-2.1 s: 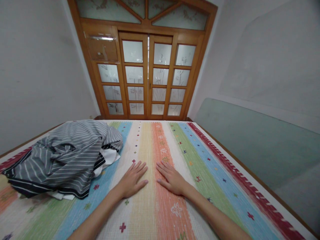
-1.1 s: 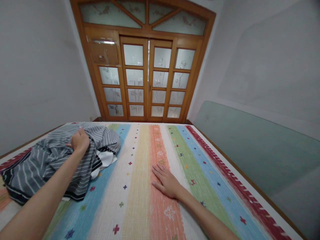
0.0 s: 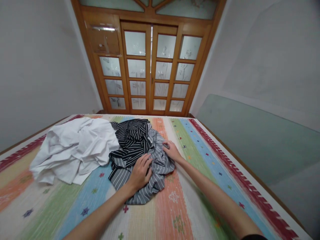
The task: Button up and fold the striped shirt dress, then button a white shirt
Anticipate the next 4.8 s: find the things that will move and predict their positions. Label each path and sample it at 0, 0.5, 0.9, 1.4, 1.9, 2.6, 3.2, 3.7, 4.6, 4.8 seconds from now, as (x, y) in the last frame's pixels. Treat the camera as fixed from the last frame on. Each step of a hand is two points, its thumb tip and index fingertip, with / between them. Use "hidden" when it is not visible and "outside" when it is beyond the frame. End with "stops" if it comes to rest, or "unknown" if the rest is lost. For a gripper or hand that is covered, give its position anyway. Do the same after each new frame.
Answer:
black and white striped shirt dress: (141, 153) (141, 156) (142, 157) (144, 155) (150, 159) (149, 160) (151, 158) (148, 161) (149, 161) (150, 163)
left hand: (150, 168)/(154, 160) (139, 161)/(143, 159) (138, 161)/(142, 160) (137, 157)/(137, 152) (132, 148)/(131, 135) (130, 149)/(132, 145) (130, 147)/(126, 147) (114, 136)/(112, 139) (147, 145)/(146, 139) (149, 144)/(147, 139)
right hand: (163, 148)/(161, 145) (149, 145)/(142, 146) (157, 137)/(154, 138) (180, 130)/(174, 130) (191, 136)/(186, 135) (186, 131)/(186, 131) (192, 127)/(192, 128) (205, 141)/(204, 141) (169, 141)/(168, 138) (171, 141)/(169, 140)

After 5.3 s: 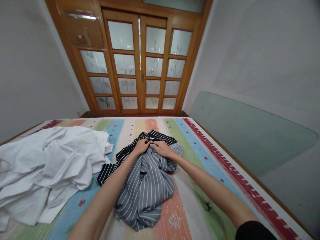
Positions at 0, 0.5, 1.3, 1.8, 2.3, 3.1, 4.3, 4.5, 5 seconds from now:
black and white striped shirt dress: (145, 175) (144, 176) (145, 173) (153, 165) (154, 178) (154, 179) (158, 173) (158, 175) (154, 172)
left hand: (152, 141)/(151, 144) (153, 147)/(151, 146) (140, 140)/(139, 140) (129, 128)/(128, 126) (139, 138)/(134, 133) (145, 145)/(144, 142) (147, 143)/(147, 139) (134, 154)/(134, 148) (112, 188)/(106, 181)
right hand: (151, 145)/(149, 147) (157, 159)/(155, 154) (190, 166)/(188, 162) (218, 143)/(215, 140) (169, 213)/(166, 213) (179, 155)/(177, 154) (202, 146)/(196, 143) (191, 163)/(182, 160) (191, 175)/(192, 169)

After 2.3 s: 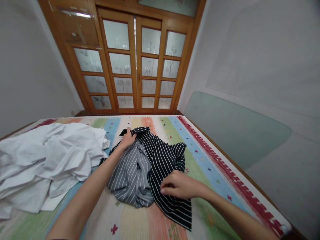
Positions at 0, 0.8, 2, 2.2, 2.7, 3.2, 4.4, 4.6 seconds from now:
black and white striped shirt dress: (149, 168) (149, 170) (153, 165) (153, 166) (149, 163) (152, 162) (149, 163) (148, 165)
left hand: (135, 134)/(130, 129) (140, 140)/(140, 137) (142, 138)/(142, 134) (130, 148)/(130, 143) (110, 178)/(104, 173) (97, 155)/(94, 158) (114, 211)/(114, 210) (108, 198)/(105, 196)
right hand: (161, 194)/(159, 195) (172, 147)/(169, 147) (192, 140)/(187, 137) (181, 155)/(174, 152) (182, 165)/(183, 160) (188, 148)/(187, 148) (190, 177)/(192, 180) (190, 170)/(191, 171)

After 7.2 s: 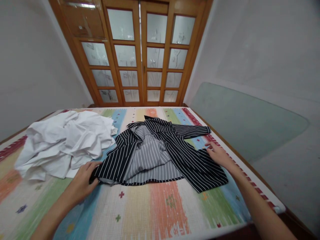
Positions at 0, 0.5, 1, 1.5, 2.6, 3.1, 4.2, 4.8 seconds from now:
black and white striped shirt dress: (155, 152) (156, 153) (155, 165) (153, 169) (151, 168) (149, 166) (150, 160) (149, 159)
left hand: (97, 177)/(102, 165) (133, 180)/(138, 182) (137, 224)/(136, 223) (142, 166)/(136, 164) (117, 143)/(117, 138) (122, 135)/(118, 137) unknown
right hand: (208, 149)/(204, 147) (180, 172)/(180, 174) (180, 185)/(187, 182) (166, 164)/(175, 168) (135, 136)/(138, 135) (143, 125)/(144, 126) (152, 126)/(152, 126) (151, 124)/(151, 123)

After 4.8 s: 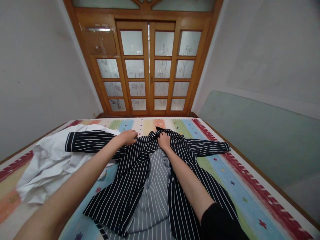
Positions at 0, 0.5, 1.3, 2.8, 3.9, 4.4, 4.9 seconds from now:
black and white striped shirt dress: (158, 179) (158, 175) (159, 179) (165, 189) stops
left hand: (135, 140)/(137, 138) (142, 146)/(142, 143) (131, 149)/(132, 145) (103, 233)/(95, 229) (156, 163)/(152, 165) (157, 161)/(157, 157) (158, 163)/(157, 156)
right hand: (159, 137)/(159, 136) (160, 136)/(160, 134) (121, 224)/(123, 222) (235, 213)/(235, 214) (172, 197)/(177, 196) (176, 203)/(177, 205) (156, 218)/(162, 226)

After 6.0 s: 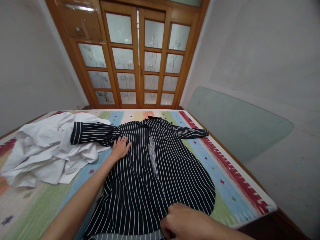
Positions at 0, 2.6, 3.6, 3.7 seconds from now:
right hand: outside/(171, 237) (149, 129)/(150, 127) (150, 139)/(147, 132) (151, 139)/(147, 133)

